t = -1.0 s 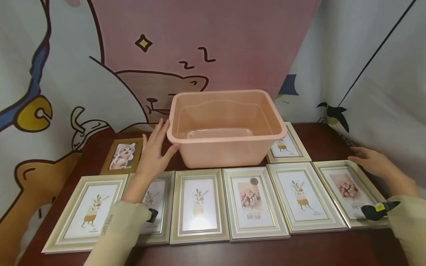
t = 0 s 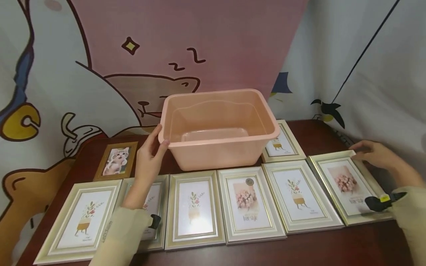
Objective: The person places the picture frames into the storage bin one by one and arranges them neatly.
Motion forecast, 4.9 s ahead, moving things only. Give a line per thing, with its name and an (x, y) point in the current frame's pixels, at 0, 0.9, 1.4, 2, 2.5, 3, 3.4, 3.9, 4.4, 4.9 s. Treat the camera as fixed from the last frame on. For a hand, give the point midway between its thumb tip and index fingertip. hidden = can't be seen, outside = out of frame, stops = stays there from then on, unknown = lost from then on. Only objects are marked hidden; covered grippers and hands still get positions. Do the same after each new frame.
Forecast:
gold picture frame with pink bouquet print: (347, 187) (354, 148) (352, 116) (349, 90) (328, 75) (295, 68) (266, 80) (257, 104) (254, 118) (255, 121)
right hand: (358, 152) (391, 113) (408, 90) (414, 70) (395, 52) (354, 47) (313, 65) (290, 95) (276, 110) (276, 118)

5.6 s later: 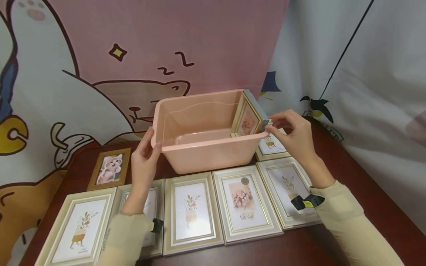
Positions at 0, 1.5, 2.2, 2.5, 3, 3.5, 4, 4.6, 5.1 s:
white picture frame with potted plant print: (292, 191) (292, 191) (292, 191) (286, 188) (287, 190) (287, 190) (288, 190) (292, 187) (295, 183)
right hand: (274, 124) (307, 155) (305, 162) (305, 164) (305, 165) (304, 165) (306, 162) (311, 155) (323, 149)

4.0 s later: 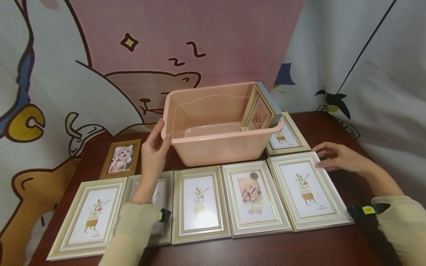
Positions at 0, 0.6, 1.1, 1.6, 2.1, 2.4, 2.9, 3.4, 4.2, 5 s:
white picture frame with potted plant print: (306, 189) (309, 186) (314, 182) (318, 171) (323, 157) (323, 146) (326, 123) (334, 100) (335, 60) (307, 46)
right hand: (319, 159) (325, 153) (338, 147) (353, 139) (366, 129) (376, 121) (387, 103) (401, 86) (413, 47) (386, 23)

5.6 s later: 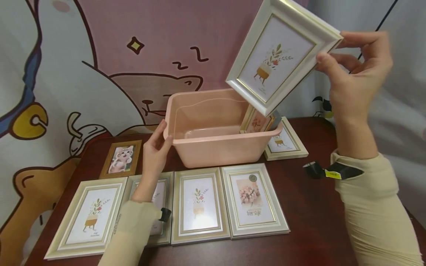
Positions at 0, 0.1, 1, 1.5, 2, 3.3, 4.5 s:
white picture frame with potted plant print: (276, 58) (272, 58) (252, 90) (247, 102) (247, 110) (252, 119) (253, 118)
right hand: (337, 43) (333, 45) (295, 78) (284, 90) (278, 100) (275, 118) (291, 117)

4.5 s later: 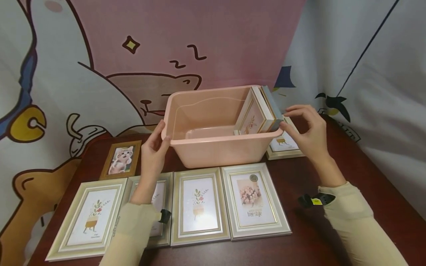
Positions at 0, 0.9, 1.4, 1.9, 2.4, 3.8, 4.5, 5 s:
cream picture frame with potted plant print: (284, 141) (284, 141) (284, 141) (279, 138) (284, 144) (299, 149) (316, 134) (322, 108)
right hand: (289, 118) (296, 109) (292, 112) (293, 121) (297, 126) (318, 120) (350, 105) (369, 83)

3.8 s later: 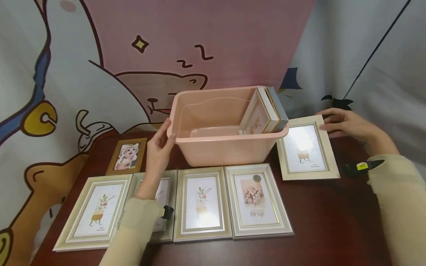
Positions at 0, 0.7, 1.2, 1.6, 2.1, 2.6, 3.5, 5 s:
cream picture frame with potted plant print: (304, 148) (317, 131) (324, 107) (332, 83) (331, 59) (312, 50) (255, 70) (247, 113)
right hand: (323, 122) (356, 107) (377, 86) (394, 65) (402, 44) (384, 28) (306, 51) (270, 109)

